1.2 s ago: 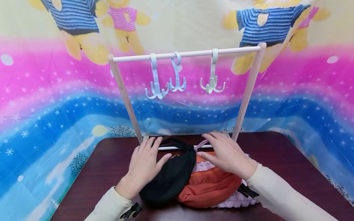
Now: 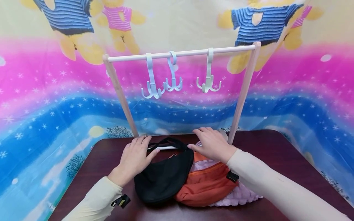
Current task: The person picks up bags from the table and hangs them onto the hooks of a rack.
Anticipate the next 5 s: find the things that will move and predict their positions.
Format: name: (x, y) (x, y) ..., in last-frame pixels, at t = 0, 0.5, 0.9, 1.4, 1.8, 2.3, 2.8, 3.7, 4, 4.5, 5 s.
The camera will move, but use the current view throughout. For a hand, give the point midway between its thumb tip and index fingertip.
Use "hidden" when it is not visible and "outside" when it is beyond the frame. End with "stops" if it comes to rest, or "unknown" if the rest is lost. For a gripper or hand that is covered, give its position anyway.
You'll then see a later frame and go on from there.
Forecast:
left hand: (156, 143) (154, 143) (153, 143) (152, 144) (152, 143) (152, 143) (150, 150) (147, 154) stops
right hand: (193, 139) (189, 139) (188, 138) (188, 138) (186, 138) (186, 137) (184, 138) (185, 146) stops

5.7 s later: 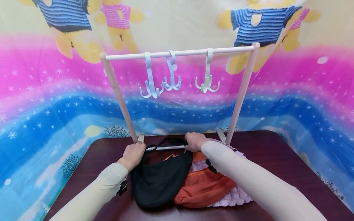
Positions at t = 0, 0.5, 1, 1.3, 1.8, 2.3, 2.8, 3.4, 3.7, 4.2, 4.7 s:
left hand: (144, 152) (146, 152) (146, 151) (145, 150) (141, 147) (139, 144) (138, 142) (136, 142) stops
right hand: (187, 146) (186, 145) (186, 143) (187, 140) (186, 139) (186, 139) (188, 139) (189, 140) (190, 140) (191, 139) (192, 138)

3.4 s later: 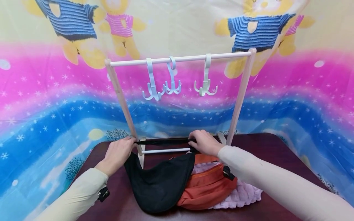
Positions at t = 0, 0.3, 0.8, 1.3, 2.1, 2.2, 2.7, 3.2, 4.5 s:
left hand: (138, 145) (137, 144) (137, 143) (137, 143) (135, 139) (135, 139) (135, 139) (136, 138) (134, 134)
right hand: (190, 143) (190, 142) (191, 142) (192, 141) (193, 137) (192, 137) (192, 137) (191, 137) (189, 134)

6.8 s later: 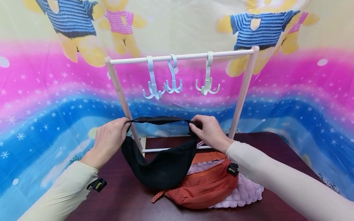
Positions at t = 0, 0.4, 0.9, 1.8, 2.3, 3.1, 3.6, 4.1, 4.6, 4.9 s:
black crescent shoulder bag: (160, 166) (160, 164) (160, 162) (160, 159) (159, 157) (159, 155) (158, 154) (158, 153) (157, 151) (156, 149)
left hand: (130, 124) (130, 123) (129, 121) (127, 118) (126, 115) (125, 111) (124, 109) (124, 105) (124, 103) (122, 99)
right hand: (191, 125) (191, 123) (191, 121) (192, 118) (192, 116) (192, 112) (193, 109) (192, 107) (190, 103) (190, 101)

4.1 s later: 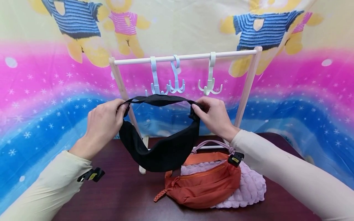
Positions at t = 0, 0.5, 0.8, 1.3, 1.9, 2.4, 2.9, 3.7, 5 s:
black crescent shoulder bag: (160, 152) (159, 151) (159, 148) (158, 146) (155, 142) (153, 141) (153, 139) (152, 140) (155, 145)
left hand: (128, 105) (127, 102) (126, 99) (125, 95) (123, 88) (121, 86) (120, 85) (120, 89) (125, 100)
right hand: (194, 107) (192, 103) (192, 101) (192, 98) (189, 96) (187, 95) (186, 94) (185, 96) (185, 99)

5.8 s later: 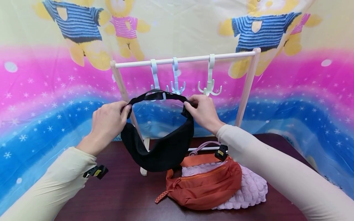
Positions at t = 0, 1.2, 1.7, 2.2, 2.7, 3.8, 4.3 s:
left hand: (131, 107) (133, 110) (134, 111) (134, 112) (135, 113) (136, 116) (137, 118)
right hand: (186, 103) (186, 106) (186, 108) (186, 108) (185, 109) (183, 113) (182, 115)

